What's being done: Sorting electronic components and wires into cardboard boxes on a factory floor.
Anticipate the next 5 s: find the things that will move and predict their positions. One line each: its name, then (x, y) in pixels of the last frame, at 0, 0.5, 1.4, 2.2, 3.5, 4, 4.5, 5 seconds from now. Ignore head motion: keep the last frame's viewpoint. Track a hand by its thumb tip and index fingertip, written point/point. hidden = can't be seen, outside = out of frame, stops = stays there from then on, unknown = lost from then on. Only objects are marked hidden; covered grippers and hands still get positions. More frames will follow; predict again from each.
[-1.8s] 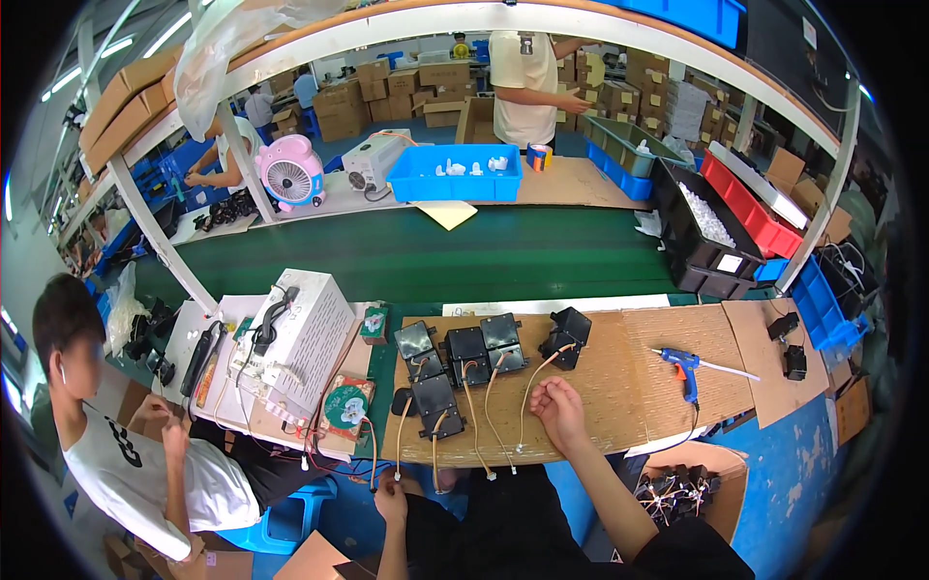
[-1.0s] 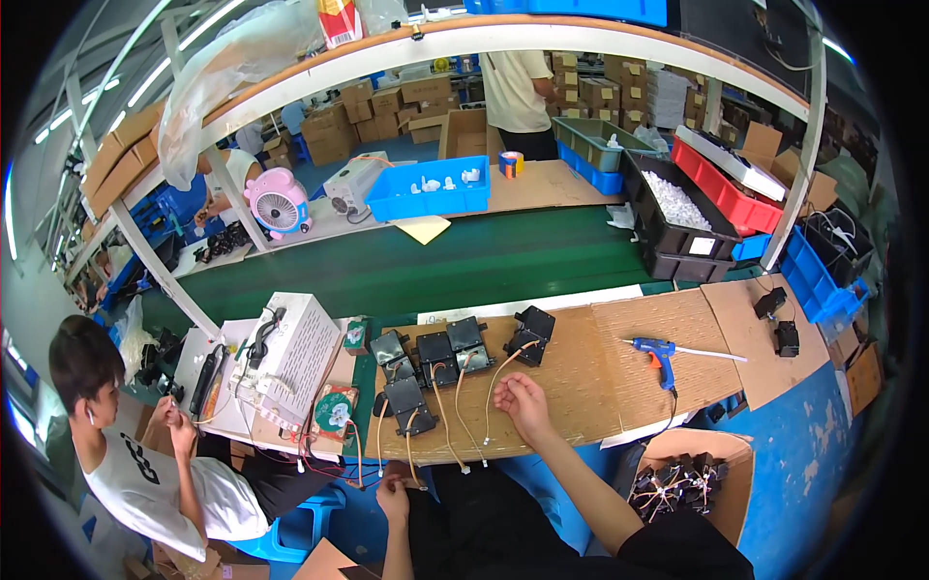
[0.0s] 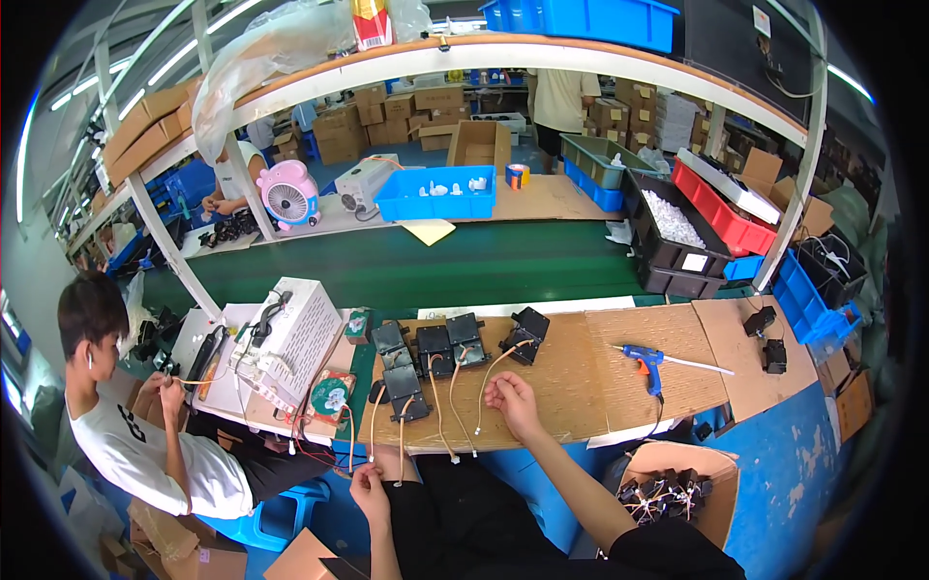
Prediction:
drink bottle with red and gold label: (372, 20) (372, 20) (395, 10) (402, 400) hidden hidden (398, 517) (408, 514)
white bottle cap: hidden outside outside (316, 327) hidden hidden (327, 505) (330, 507)
left hand: (373, 473)/(376, 469) (378, 471)/(380, 467) (389, 472)/(389, 466) (387, 484)/(386, 478) (369, 516)/(378, 510) (378, 506)/(383, 494) (378, 506)/(384, 495) (371, 503)/(378, 494)
right hand: (500, 384)/(492, 382) (505, 376)/(498, 380) (378, 13)/(414, 2) (400, 439)/(377, 374) (428, 547)/(403, 550) (425, 551)/(404, 525) (405, 538)/(384, 499) (414, 540)/(393, 503)

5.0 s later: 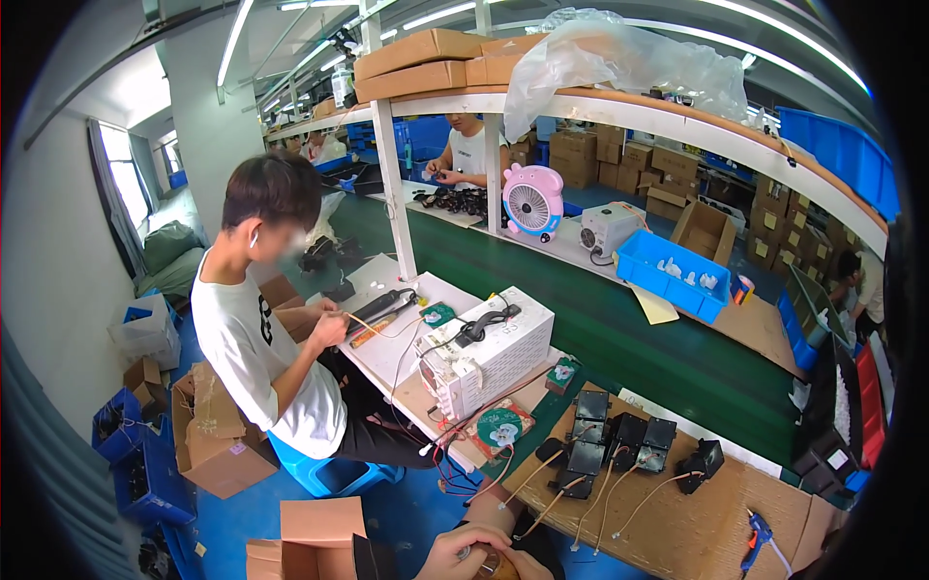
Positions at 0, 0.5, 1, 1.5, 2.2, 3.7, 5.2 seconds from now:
drink bottle with red and gold label: (495, 567) (490, 577) (500, 570) (503, 576) outside outside hidden
white bottle cap: (466, 552) (475, 556) (483, 560) (492, 563) (452, 577) outside outside
left hand: (490, 554)/(505, 551) (489, 562)/(508, 563) (498, 560)/(517, 552) (500, 571)/(509, 559) (458, 578)/(461, 568) outside outside
right hand: outside/(495, 553) outside/(473, 561) (477, 574)/(506, 547) unknown

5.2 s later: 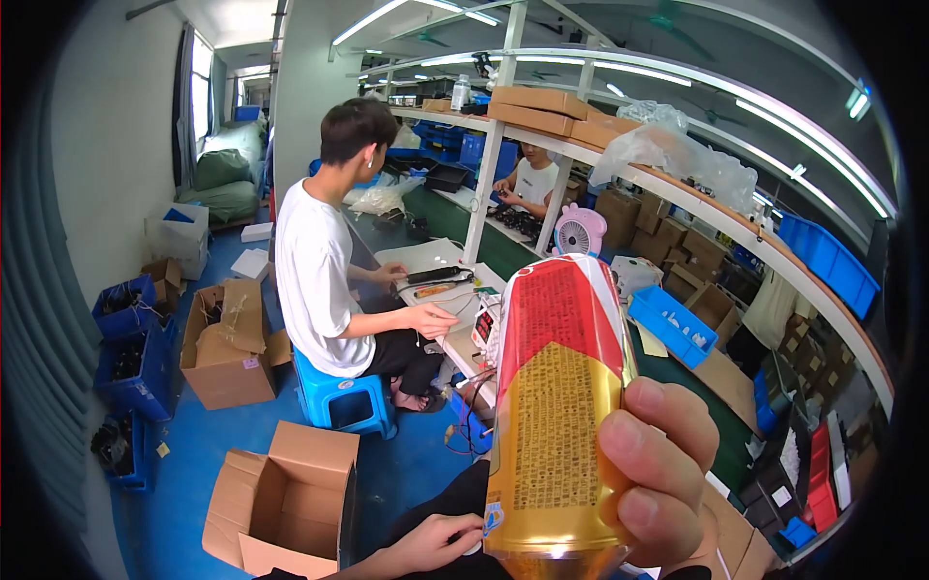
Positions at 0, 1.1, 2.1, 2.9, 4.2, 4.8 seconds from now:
drink bottle with red and gold label: (559, 413) (680, 406) (521, 534) (509, 516) (516, 515) (522, 513)
white bottle cap: (472, 545) hidden (487, 507) (500, 493) (519, 483) (510, 488)
left hand: (475, 539)/(483, 534) (477, 537)/(484, 534) (490, 517)/(489, 501) (504, 503)/(509, 487) (517, 487)/(540, 481) (519, 493)/(527, 489)
right hand: (552, 512)/(595, 500) (612, 480)/(721, 473) (500, 549)/(524, 509) (496, 529)/(515, 494) (497, 528)/(509, 499) (511, 522)/(530, 489)

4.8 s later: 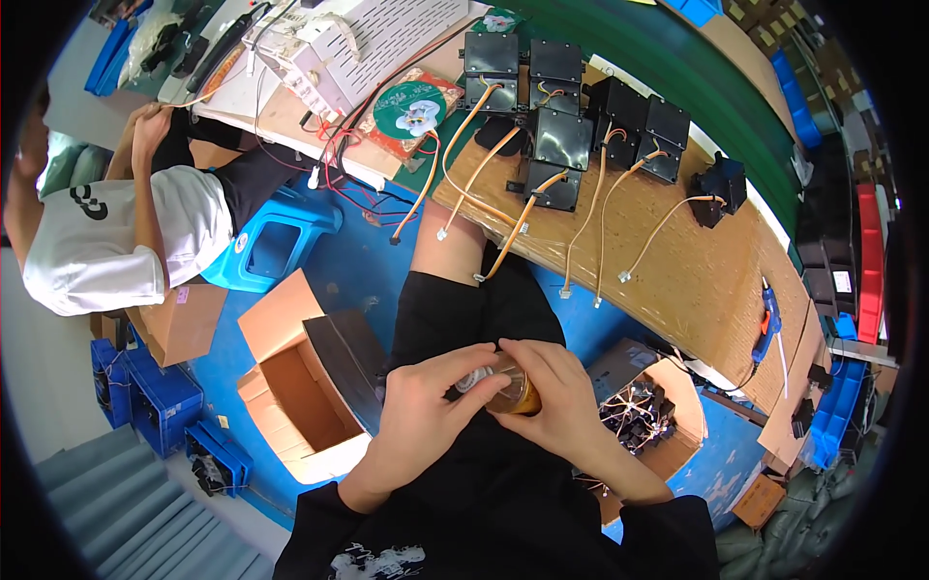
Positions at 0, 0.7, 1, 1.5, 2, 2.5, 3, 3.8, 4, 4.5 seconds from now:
drink bottle with red and gold label: (511, 390) (501, 430) (497, 367) (513, 481) (520, 508) (516, 477) (509, 431) hidden hidden hidden
white bottle cap: (470, 380) (475, 424) (474, 360) (437, 429) (443, 435) (451, 443) (461, 452) hidden hidden hidden
left hand: (490, 384)/(502, 367) (478, 433)/(510, 430) (484, 363)/(507, 332) (483, 421)/(510, 415) (464, 480)/(471, 513) (465, 381)/(473, 395) (474, 354)/(486, 323) (485, 361)/(497, 354) (452, 344)/(462, 338) (433, 326)/(439, 317)
right hand: (501, 403)/(511, 344) (486, 464)/(464, 397) (477, 380)/(498, 305) (509, 482)/(452, 451) (480, 491)/(437, 485) (496, 394)/(468, 386) (516, 414)/(495, 371) unknown

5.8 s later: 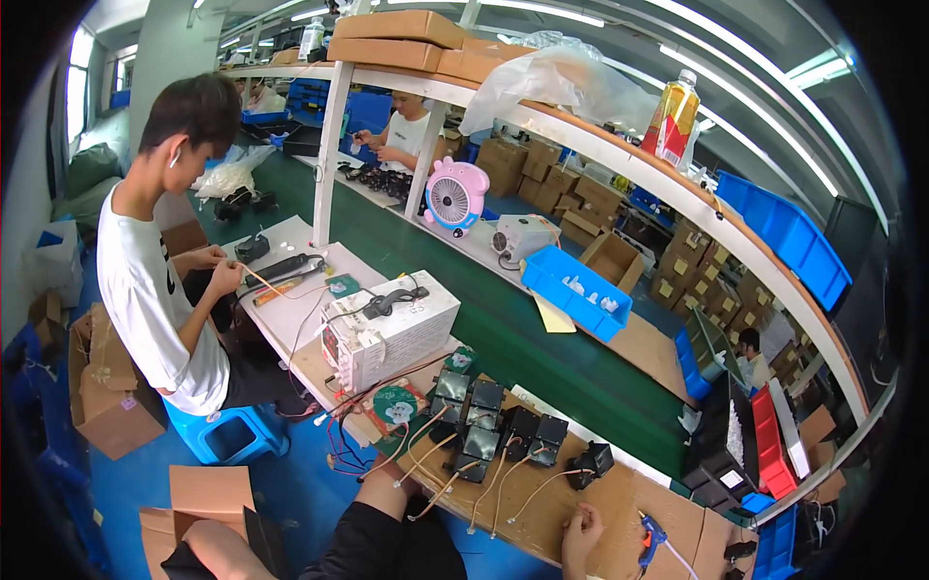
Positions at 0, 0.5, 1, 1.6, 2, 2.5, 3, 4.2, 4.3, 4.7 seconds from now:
right hand: (576, 518)/(578, 509) (577, 514)/(575, 512) (581, 519)/(581, 511) (580, 521)/(581, 512) (578, 521)/(577, 513) (579, 521)/(578, 514) (574, 519)/(574, 511) (566, 522)/(565, 517) (566, 521)/(565, 516) (562, 512)/(555, 504)

